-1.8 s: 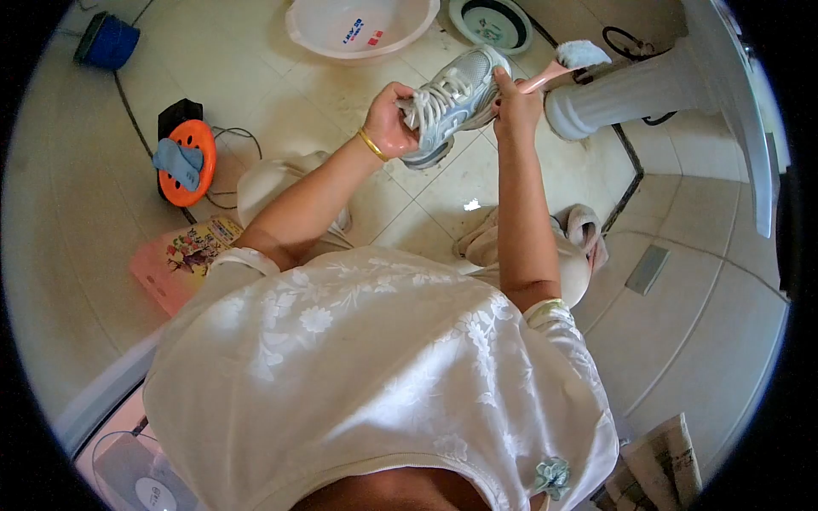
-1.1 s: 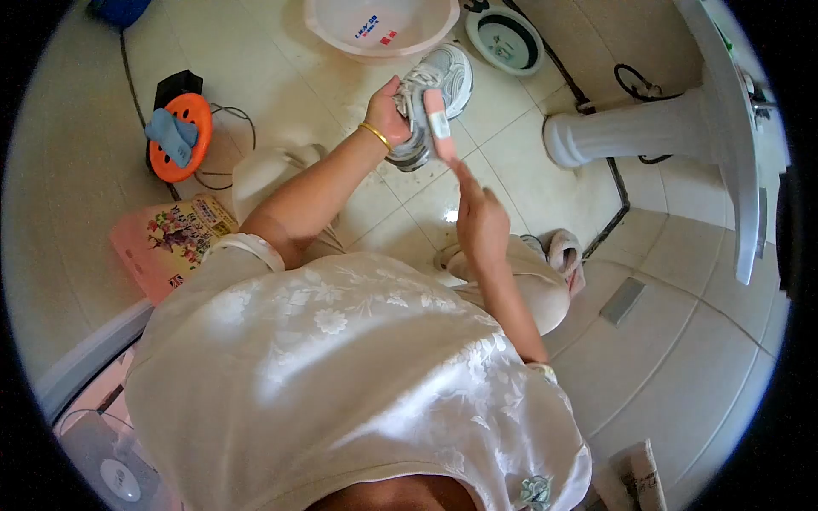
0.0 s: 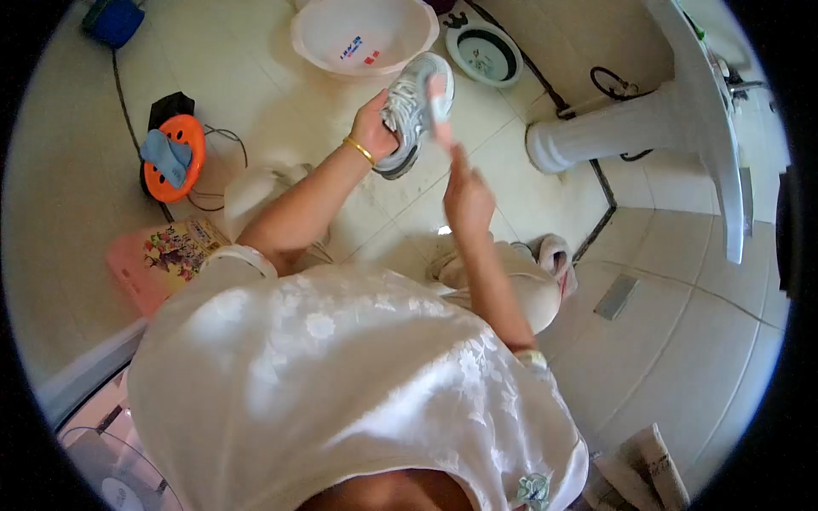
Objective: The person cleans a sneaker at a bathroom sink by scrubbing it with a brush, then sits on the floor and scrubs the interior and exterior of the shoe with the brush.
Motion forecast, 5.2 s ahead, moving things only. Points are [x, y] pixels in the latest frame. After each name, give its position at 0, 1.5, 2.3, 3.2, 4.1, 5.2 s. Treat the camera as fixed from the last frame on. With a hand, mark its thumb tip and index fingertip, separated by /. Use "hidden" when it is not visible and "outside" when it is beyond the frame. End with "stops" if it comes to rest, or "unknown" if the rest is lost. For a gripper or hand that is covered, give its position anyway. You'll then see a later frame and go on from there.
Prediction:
white and gray sneaker: [412, 112] [409, 104] [394, 101] [402, 96] [412, 134] [431, 148]
pink scrub brush: [442, 123] [444, 82] [405, 115] [502, 104] [439, 104] [501, 90]
left hand: [387, 90]/[414, 89] [387, 85]/[411, 82] [413, 137]/[413, 126] [403, 101]/[403, 110] [403, 114]/[415, 116] [390, 96]/[396, 119]
right hand: [456, 173]/[462, 148] [455, 128]/[464, 105] [446, 166]/[442, 139] [513, 146]/[518, 128] [414, 166]/[432, 163] [462, 128]/[474, 122]

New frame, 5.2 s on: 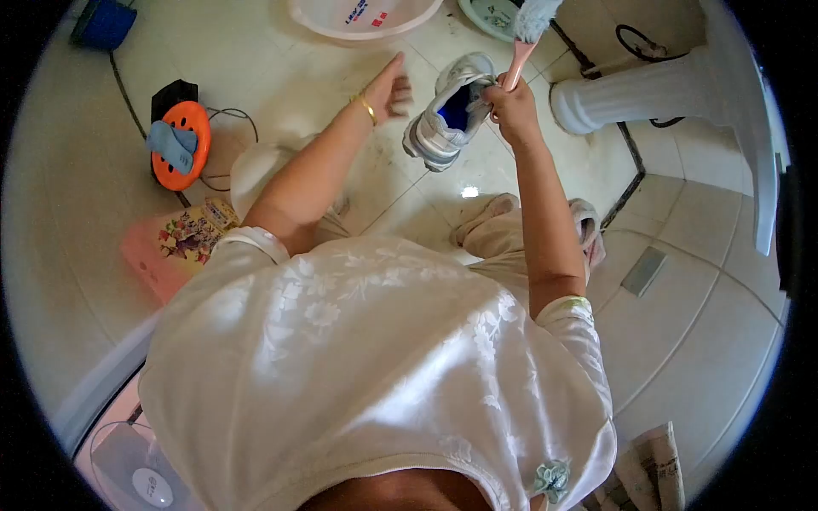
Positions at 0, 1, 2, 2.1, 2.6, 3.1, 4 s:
white and gray sneaker: [450, 112] [436, 71] [418, 64] [408, 46] [412, 27] [412, 32] [414, 36]
pink scrub brush: [524, 47] [484, 135] [445, 83] [453, 95] [439, 39] [433, 22] [441, 37]
left hand: [401, 57]/[410, 81] [413, 52]/[442, 60] [392, 31]/[431, 40] [380, 9]/[421, 22] outside/[416, 2] outside/[422, 13] [381, 3]/[406, 17]
right hand: [483, 89]/[496, 83] [552, 178]/[546, 163] [467, 104]/[469, 103] [490, 129]/[493, 124] [458, 58]/[465, 58] [438, 33]/[451, 37] [444, 53]/[448, 51]

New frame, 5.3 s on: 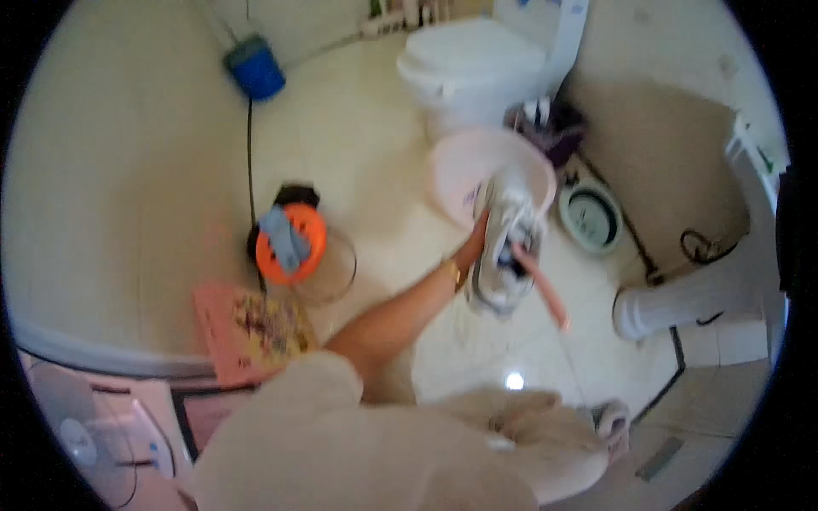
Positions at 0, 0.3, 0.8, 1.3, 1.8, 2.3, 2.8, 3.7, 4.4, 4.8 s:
white and gray sneaker: [505, 240] [523, 246] [519, 244] [516, 254] [524, 262] [518, 254] [532, 274] [532, 271] [517, 253] [528, 266]
pink scrub brush: [534, 275] [554, 273] [549, 272] [546, 289] [547, 305] [530, 308] [553, 302] [560, 292] [559, 305] [545, 339]
left hand: [503, 214]/[522, 222] [505, 222]/[526, 232] [502, 206]/[524, 218] [493, 224]/[524, 233] [514, 238]/[533, 247] [504, 230]/[530, 241] [523, 246]/[534, 260] [521, 245]/[533, 260] [506, 235]/[515, 234] [527, 270]/[529, 238]
right hand: [682, 362]/[697, 347] [695, 367]/[710, 350] [688, 390]/[707, 373] [657, 348]/[690, 299] [544, 325]/[541, 310] [544, 333]/[548, 329] [556, 307]/[557, 307] [558, 304]/[565, 294] [597, 338]/[589, 318] [570, 346]/[561, 353]

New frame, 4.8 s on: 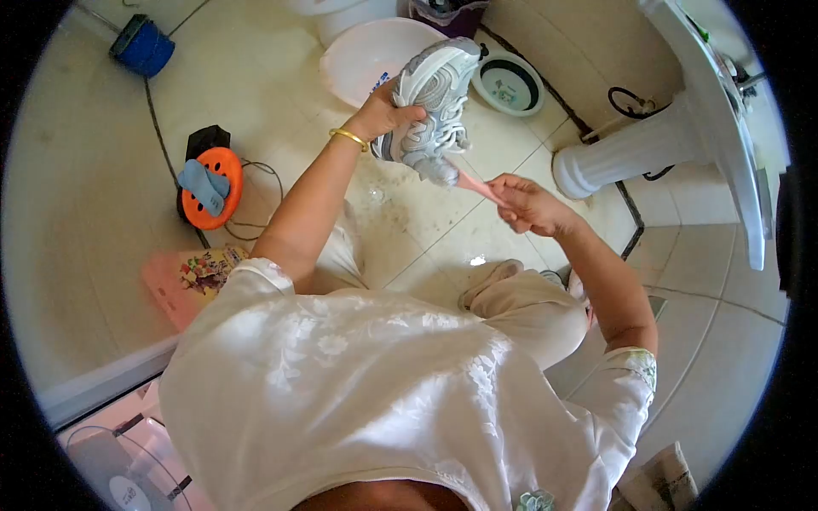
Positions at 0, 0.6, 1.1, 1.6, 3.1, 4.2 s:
white and gray sneaker: [428, 109] [431, 113] [426, 117] [427, 114] [433, 109] [441, 135]
pink scrub brush: [468, 181] [466, 182] [470, 161] [461, 196] [478, 176] [466, 200]
left hand: [426, 111]/[425, 81] [429, 117]/[425, 82] [428, 109]/[419, 92] [424, 106]/[423, 97] [432, 108]/[425, 93] [439, 121]/[433, 109]
right hand: [498, 186]/[491, 195] [493, 192]/[485, 199] [511, 189]/[498, 169] [490, 208]/[486, 207] [507, 198]/[493, 200] [499, 216]/[498, 195]

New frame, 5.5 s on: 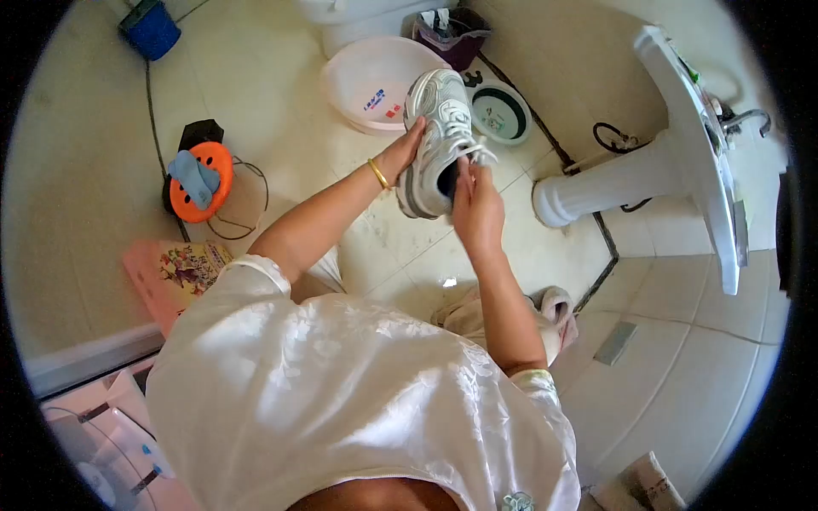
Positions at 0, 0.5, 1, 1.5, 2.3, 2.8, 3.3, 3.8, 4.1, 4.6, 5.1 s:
white and gray sneaker: [438, 143] [426, 134] [437, 139] [413, 124] [423, 142] [425, 143] [423, 139] [418, 133] [413, 138] [434, 178] [467, 155]
pink scrub brush: [463, 166] [452, 188] [461, 164] [445, 177] [454, 140] [439, 121] [443, 138] [451, 167] [534, 164] [520, 128] [568, 142]
left hand: [423, 113]/[447, 127] [413, 103]/[437, 116] [413, 108]/[440, 123] [383, 90]/[428, 104] [406, 100]/[438, 112] [404, 99]/[442, 113] [402, 105]/[441, 123] [397, 94]/[427, 108] [393, 101]/[419, 113] [441, 136]/[462, 158] [430, 143]/[434, 155]
right hand: [465, 175]/[469, 178] [468, 212]/[471, 198] [462, 174]/[467, 167] [471, 205]/[472, 198] [497, 152]/[495, 146] [459, 127]/[468, 134] [455, 146]/[461, 150] [492, 194]/[486, 178] [569, 224]/[559, 202] [489, 136]/[487, 141] [511, 137]/[525, 146]

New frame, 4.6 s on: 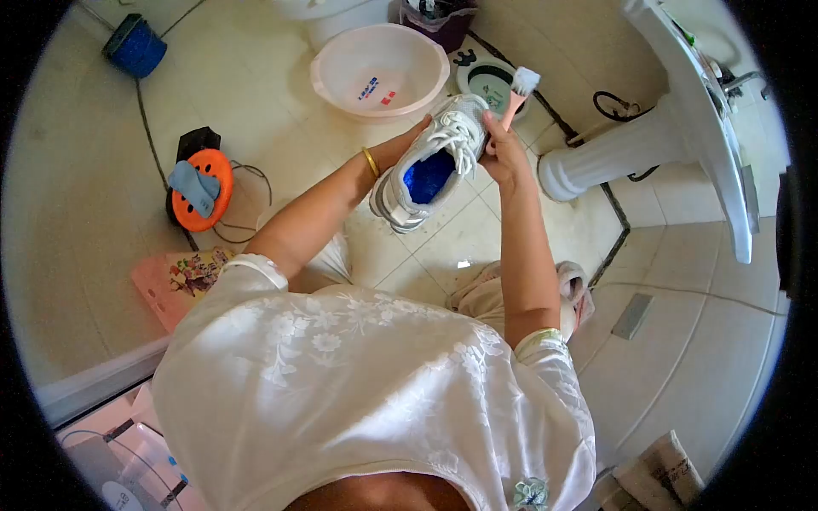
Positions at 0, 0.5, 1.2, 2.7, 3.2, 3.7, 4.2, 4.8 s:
white and gray sneaker: [432, 161] [463, 134] [475, 143] [426, 105] [414, 115] [406, 111] [406, 108] [411, 104]
pink scrub brush: [515, 102] [567, 113] [577, 132] [447, 121] [449, 124] [430, 120] [424, 97] [431, 91]
left hand: [435, 117]/[459, 138] [423, 126]/[429, 137] [456, 131]/[476, 133] [417, 113]/[427, 100] [394, 105]/[403, 97] [394, 89]/[405, 85] [385, 91]/[402, 83] [391, 90]/[412, 85]
right hand: [484, 113]/[483, 118] [507, 111]/[522, 120] [515, 129]/[530, 142] [476, 172]/[475, 149] [460, 167]/[458, 154] [448, 161]/[445, 138] [444, 146]/[434, 118] [456, 135]/[444, 106]

